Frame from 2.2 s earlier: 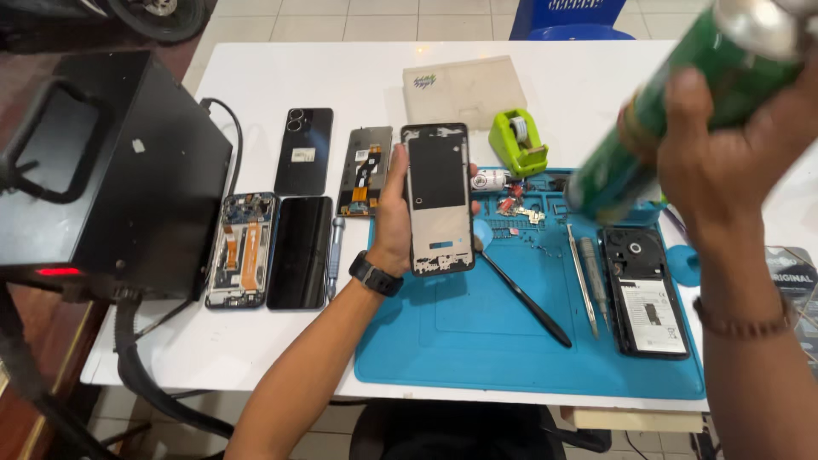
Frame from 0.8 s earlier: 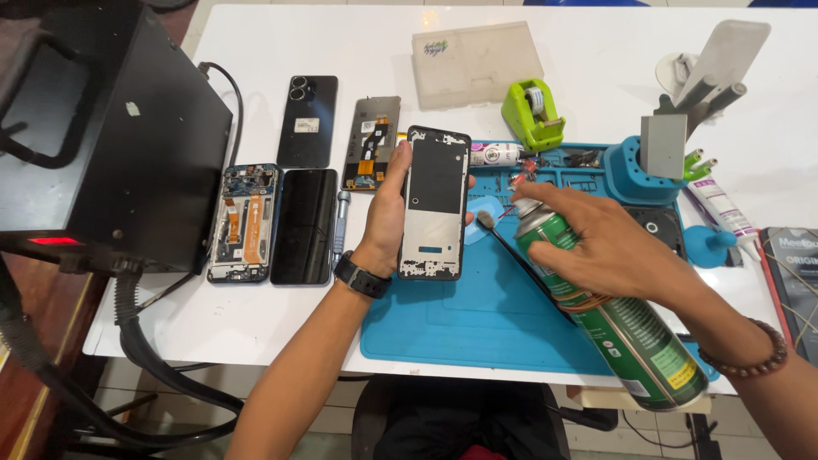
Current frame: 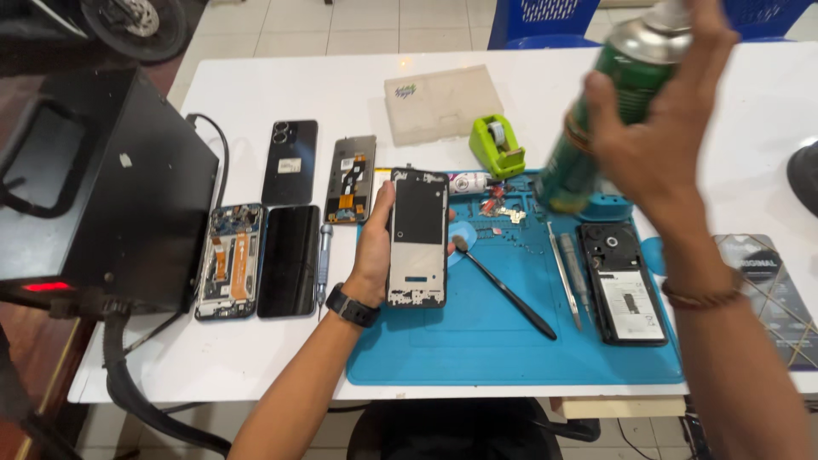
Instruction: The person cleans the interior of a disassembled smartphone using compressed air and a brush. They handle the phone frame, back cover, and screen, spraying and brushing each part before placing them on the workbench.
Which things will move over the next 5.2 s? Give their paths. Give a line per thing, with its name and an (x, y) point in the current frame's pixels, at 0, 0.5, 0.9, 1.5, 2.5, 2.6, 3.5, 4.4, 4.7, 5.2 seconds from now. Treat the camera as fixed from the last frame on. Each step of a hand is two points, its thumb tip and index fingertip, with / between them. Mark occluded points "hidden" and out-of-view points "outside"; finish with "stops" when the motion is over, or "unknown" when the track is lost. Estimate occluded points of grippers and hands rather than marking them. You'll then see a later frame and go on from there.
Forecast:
green spray can: (606, 112) (570, 84) (562, 80) (566, 91) stops
black and silver phone mid-frame: (418, 238) (424, 241) (423, 237) (423, 238) (425, 212) (427, 209) (432, 226) (457, 252) (451, 249) (447, 247)
black cleaning brush: (504, 289) (504, 289) (504, 289) (504, 289) (474, 316) (480, 311) (467, 315) (474, 228) (515, 226) (520, 227)
left hand: (385, 181)/(440, 194) (390, 186)/(448, 196) (386, 181)/(446, 195) (382, 186)/(447, 193) (367, 165)/(443, 162) (370, 164)/(446, 161) (374, 183)/(449, 176) (418, 208)/(430, 184) (414, 200)/(464, 190) (411, 203)/(437, 181)
right hand: (607, 83)/(682, 13) (567, 63)/outside (557, 63)/(602, 6) (503, 276)/(515, 241) (504, 347)/(496, 318) (510, 344)/(498, 313) (502, 349)/(481, 320) (498, 252)/(483, 228) (534, 254)/(521, 226) (533, 261)/(523, 234)

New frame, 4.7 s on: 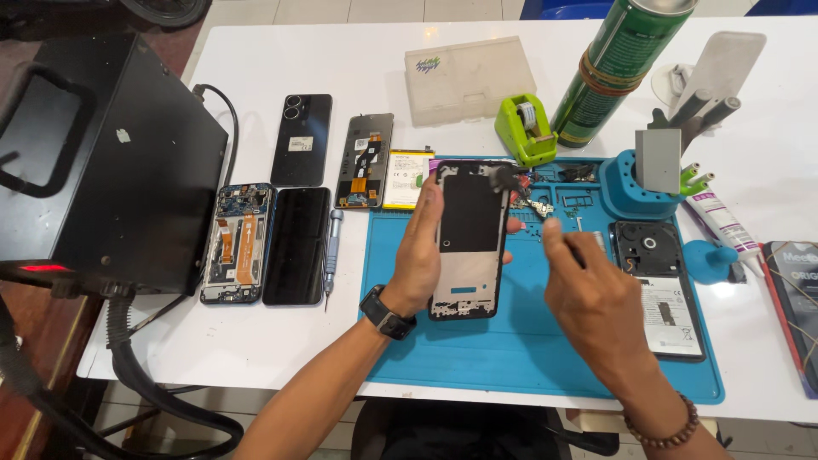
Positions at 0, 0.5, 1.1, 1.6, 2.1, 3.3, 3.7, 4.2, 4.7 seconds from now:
black and silver phone mid-frame: (470, 240) (466, 237) (433, 209) (433, 209) (445, 228) (471, 247) (455, 237) (426, 209) (418, 210)
black cleaning brush: (546, 222) (551, 223) (505, 311) (465, 330) (467, 288) (519, 228) (480, 268) (474, 312) (504, 303)
left hand: (432, 186)/(486, 176) (429, 189)/(458, 165) (379, 164)/(446, 161) (372, 169)/(448, 163) (392, 179)/(463, 170) (438, 193)/(468, 169) (410, 182)/(477, 179) (365, 164)/(438, 154) (354, 171)/(438, 164)
right hand: (561, 247)/(549, 217) (560, 255)/(550, 226) (523, 350)/(512, 312) (496, 360)/(481, 322) (507, 313)/(481, 282) (525, 238)/(510, 222) (508, 289)/(487, 267) (503, 345)/(488, 311) (513, 337)/(506, 308)

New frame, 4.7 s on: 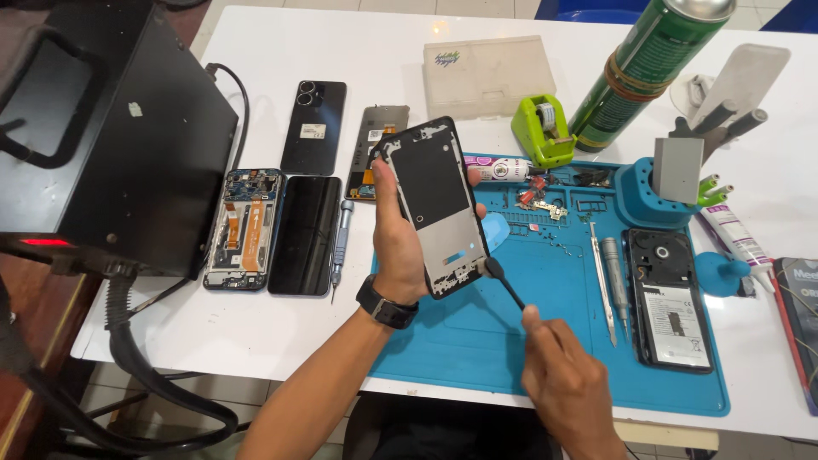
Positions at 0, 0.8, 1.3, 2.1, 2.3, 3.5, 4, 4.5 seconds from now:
black and silver phone mid-frame: (435, 207) (457, 218) (449, 216) (445, 216) (435, 209) (496, 251) (492, 248) (490, 247)
black cleaning brush: (523, 308) (516, 307) (490, 333) (490, 328) (499, 323) (527, 222) (567, 226) (573, 235)
left hand: (371, 163)/(457, 161) (397, 169)/(478, 170) (382, 167)/(469, 167) (380, 167)/(459, 165) (371, 162)/(452, 161) (461, 192)/(485, 166) (457, 190)/(516, 188) (455, 187)/(500, 159)
right hand: (519, 341)/(515, 312) (519, 351)/(515, 315) (506, 363)/(498, 328) (502, 363)/(493, 330) (516, 359)/(510, 322) (547, 252)/(535, 220) (570, 263)/(568, 233) (580, 266)/(581, 242)

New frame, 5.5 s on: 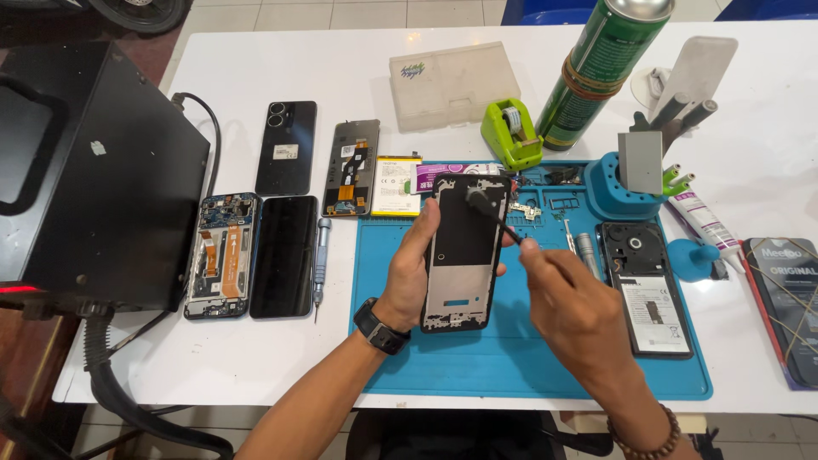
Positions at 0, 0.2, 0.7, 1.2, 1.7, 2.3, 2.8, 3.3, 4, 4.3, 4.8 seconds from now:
black and silver phone mid-frame: (464, 253) (465, 253) (462, 256) (461, 256) (457, 251) (453, 246) (455, 241) (456, 243) (457, 242) (452, 239) (443, 236)
black cleaning brush: (519, 239) (520, 235) (522, 238) (520, 239) (527, 266) (531, 266) (531, 284) (533, 280) (543, 281) (544, 283) (541, 289)
left hand: (427, 199)/(496, 206) (431, 202)/(490, 202) (430, 206)/(487, 207) (429, 201)/(492, 202) (421, 197)/(482, 197) (415, 195)/(478, 206) (416, 191)/(470, 193) (417, 192)/(476, 200) (416, 191)/(483, 208) (410, 190)/(477, 204) (400, 185)/(467, 189)
right hand: (534, 264)/(530, 241) (534, 261)/(528, 232) (539, 261)/(533, 238) (539, 266)/(531, 239) (545, 296)/(533, 265) (544, 297)/(541, 264) (539, 312)/(538, 287) (541, 303)/(541, 281) (549, 308)/(549, 281) (552, 309)/(554, 284) (551, 314)/(551, 291)

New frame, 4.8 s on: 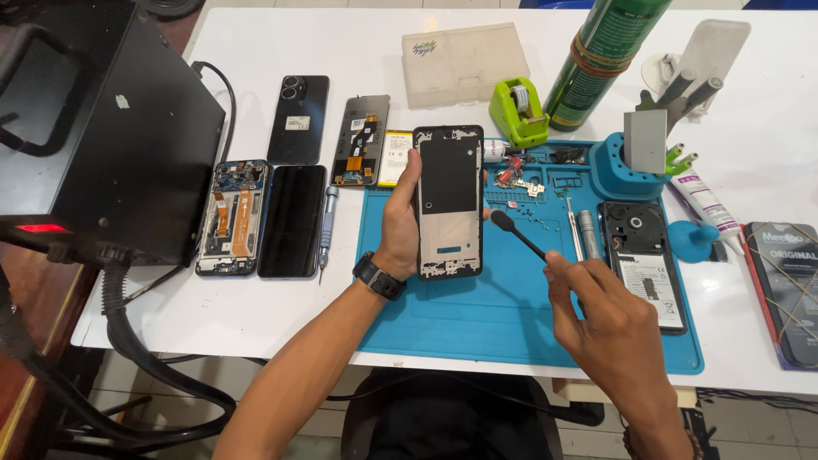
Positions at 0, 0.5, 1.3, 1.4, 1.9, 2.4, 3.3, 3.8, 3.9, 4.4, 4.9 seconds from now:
black and silver phone mid-frame: (449, 202) (446, 200) (453, 203) (444, 201) (458, 210) (456, 217) (457, 219) (460, 213) (456, 213) (447, 206) (458, 211)
black cleaning brush: (542, 256) (528, 298) (479, 255) (472, 290) (510, 237) (501, 224) (507, 191) (535, 183) (520, 201) (535, 214) (534, 195)
left hand: (408, 149)/(474, 156) (403, 148)/(470, 155) (409, 151)/(476, 160) (399, 148)/(468, 154) (419, 156)/(482, 171) (417, 156)/(482, 172) (418, 159)/(487, 172) (423, 158)/(485, 173) (418, 155)/(481, 166) (404, 151)/(473, 157) (419, 158)/(480, 168)
right hand: (551, 280)/(551, 257) (535, 318)/(532, 302) (495, 287)/(478, 254) (503, 301)/(481, 271) (519, 273)/(508, 242) (520, 271)/(501, 241) (536, 227)/(526, 199) (547, 232)/(539, 202) (537, 237)/(530, 207) (547, 249)/(546, 228) (550, 244)/(541, 213)

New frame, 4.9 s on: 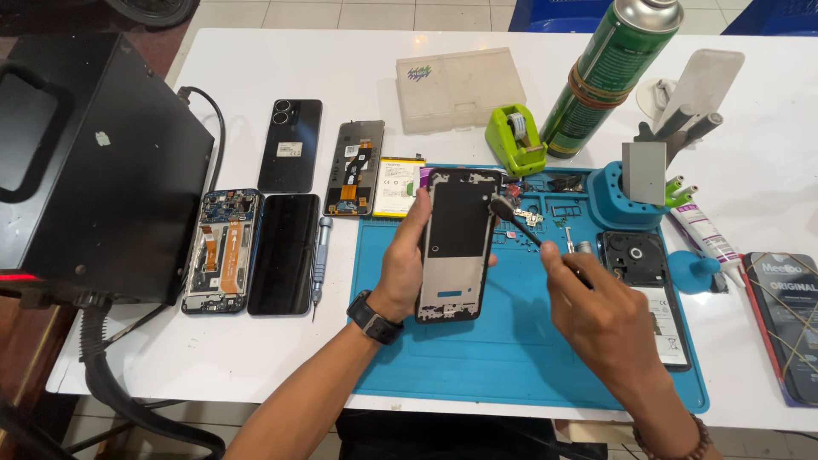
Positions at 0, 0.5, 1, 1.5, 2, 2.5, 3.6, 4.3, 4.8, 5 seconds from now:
black and silver phone mid-frame: (456, 245) (450, 238) (453, 241) (462, 245) (475, 235) (501, 225) (531, 192) (529, 192) (516, 182) (515, 184)
black cleaning brush: (539, 244) (592, 215) (601, 220) (597, 202) stops
left hand: (416, 192)/(479, 201) (406, 182)/(478, 191) (415, 184)/(483, 197) (421, 186)/(487, 195) (497, 203)/(469, 169) (482, 198)/(474, 172) (495, 259)/(493, 248) (494, 266)/(471, 225) (496, 262)/(488, 246) (496, 265)/(491, 247)
right hand: (551, 280)/(542, 248) (594, 247)/(600, 222) (580, 233)/(593, 208) (526, 231)/(526, 209) (496, 264)/(484, 213) (533, 235)/(513, 204) (558, 212)/(547, 181) (557, 215)/(547, 180) (523, 258)/(527, 190) (519, 261)/(524, 191)

